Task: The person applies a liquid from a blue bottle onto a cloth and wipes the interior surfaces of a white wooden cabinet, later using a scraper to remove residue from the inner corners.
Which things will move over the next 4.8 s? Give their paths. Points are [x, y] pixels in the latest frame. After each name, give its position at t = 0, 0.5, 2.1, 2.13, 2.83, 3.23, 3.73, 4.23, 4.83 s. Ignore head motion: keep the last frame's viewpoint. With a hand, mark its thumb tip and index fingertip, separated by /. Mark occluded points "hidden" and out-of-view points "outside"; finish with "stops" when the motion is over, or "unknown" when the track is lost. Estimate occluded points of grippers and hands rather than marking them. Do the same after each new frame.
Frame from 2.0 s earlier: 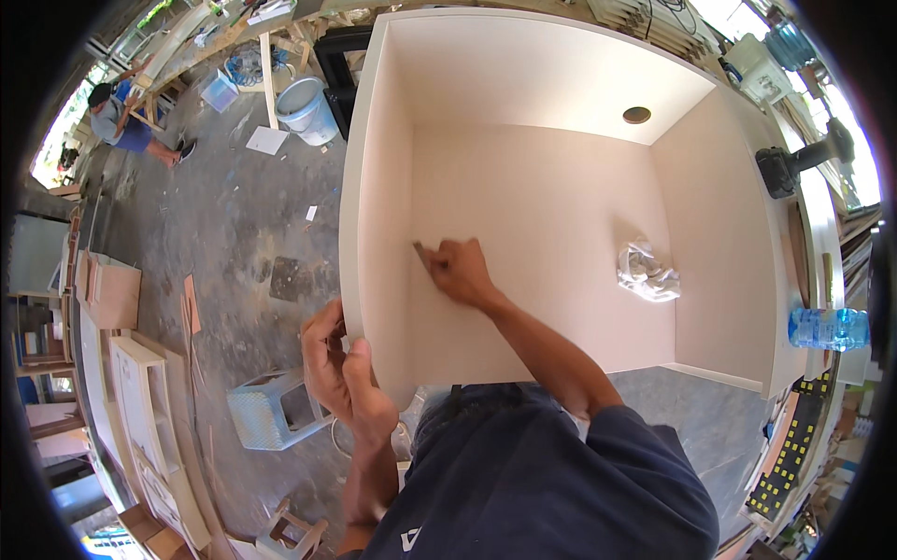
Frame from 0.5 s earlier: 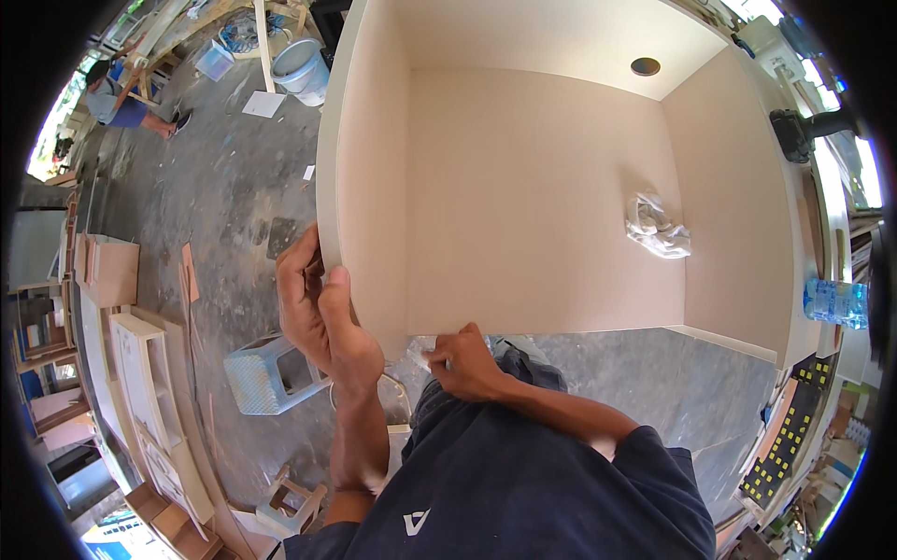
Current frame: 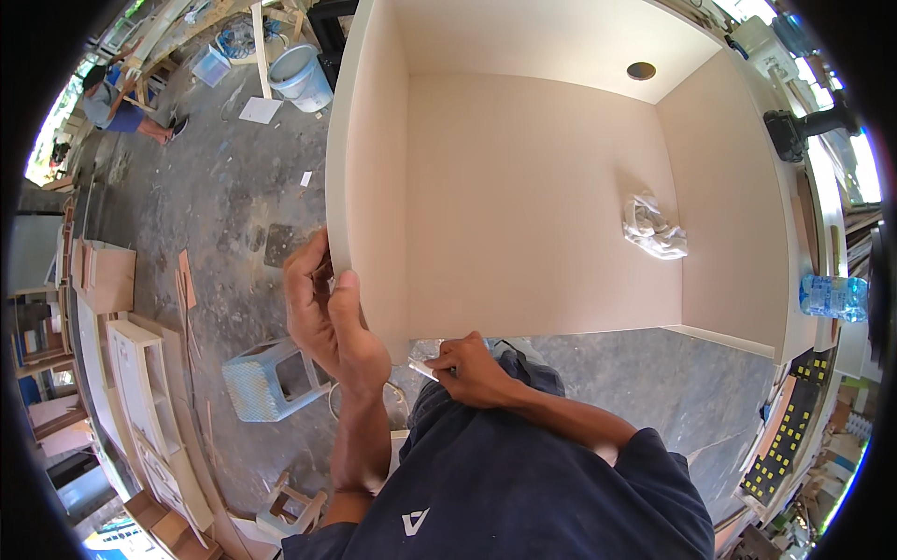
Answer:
flat metal scraper blade: [423, 370] [414, 358] [407, 266] [409, 280] [415, 171] [409, 180] [407, 146] [411, 121] [411, 104]
left hand: [336, 278]/[325, 231] [340, 276]/[328, 227] [341, 299]/[324, 241] [341, 300]/[324, 242] [342, 324]/[328, 257] [341, 333]/[323, 264] [343, 332]/[327, 268] [347, 338]/[327, 272] [343, 331]/[324, 268]
right hand: [440, 363]/[429, 361] [423, 360]/[422, 357] [417, 284]/[424, 291] [418, 281]/[425, 288] [422, 208]/[428, 217] [421, 213]/[426, 221] [421, 184]/[426, 194] [426, 157]/[428, 167] [421, 131]/[425, 143]

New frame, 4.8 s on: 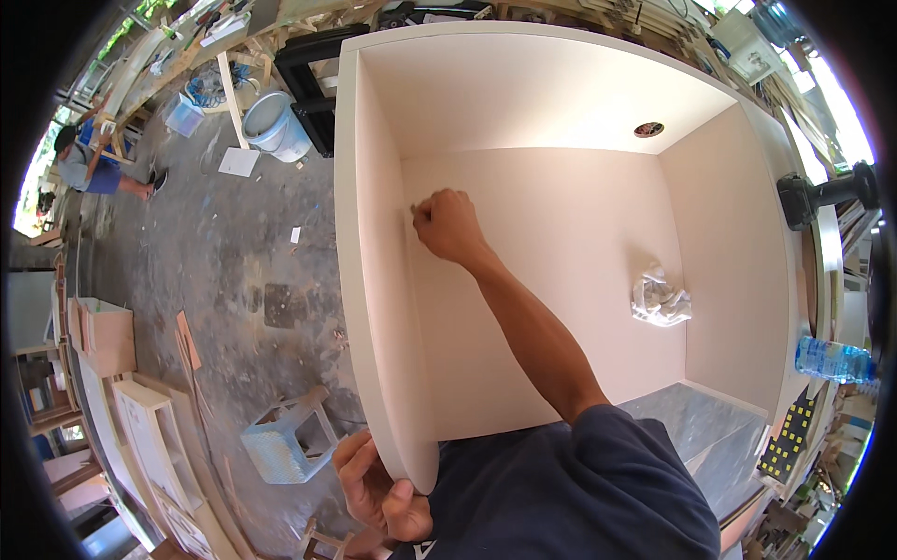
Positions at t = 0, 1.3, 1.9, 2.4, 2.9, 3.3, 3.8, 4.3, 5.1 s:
flat metal scraper blade: [413, 211] [599, 361] stops
crumpled white cloth: [659, 298] [713, 201] [721, 193] [532, 186] [509, 373] [546, 278] [538, 277] [475, 357] [526, 485]
left hand: [397, 489]/[366, 436] [365, 460]/[343, 432] [371, 448]/[356, 436] [366, 433]/[353, 421] [376, 423]/[365, 407] [366, 427]/[352, 412] [369, 425]/[356, 412] [364, 421]/[354, 407] [407, 482]/[381, 467]
right hand: [422, 219]/[428, 233] [709, 231]/[703, 226] [661, 163]/[645, 142] [545, 200]/[534, 189] [512, 322]/[503, 323] [558, 300]/[551, 285] [555, 308]/[551, 299] [539, 314]/[536, 297] [533, 461]/[514, 455]

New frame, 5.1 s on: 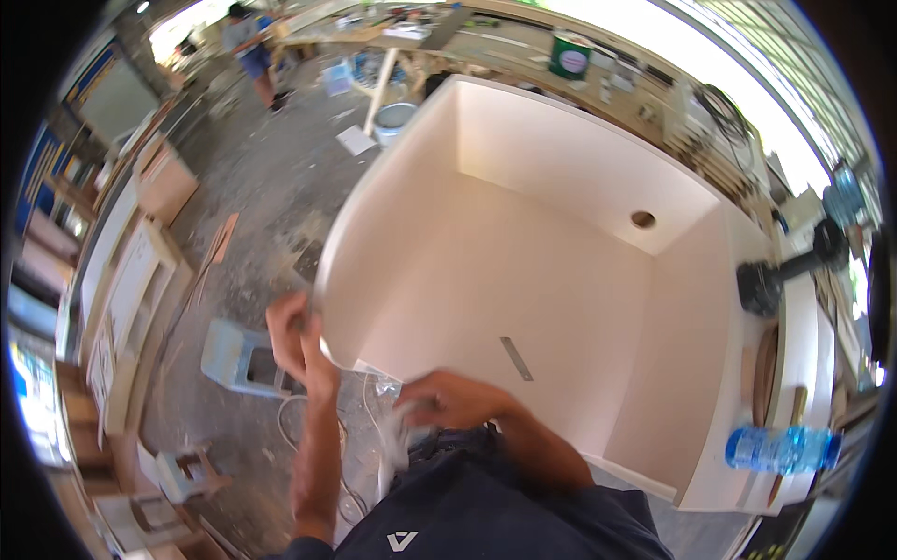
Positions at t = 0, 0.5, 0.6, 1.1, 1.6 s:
crumpled white cloth: [398, 426] [443, 285] [420, 275] [583, 230] [615, 359]
left hand: [318, 319]/[312, 299] [395, 347]/[393, 325] [380, 339]/[377, 318] [292, 361]/[288, 345] [306, 323]/[306, 303]
right hand: [417, 413]/[406, 401] [435, 320]/[435, 291] [419, 316]/[419, 286] [586, 239]/[588, 234] [647, 317]/[653, 310]

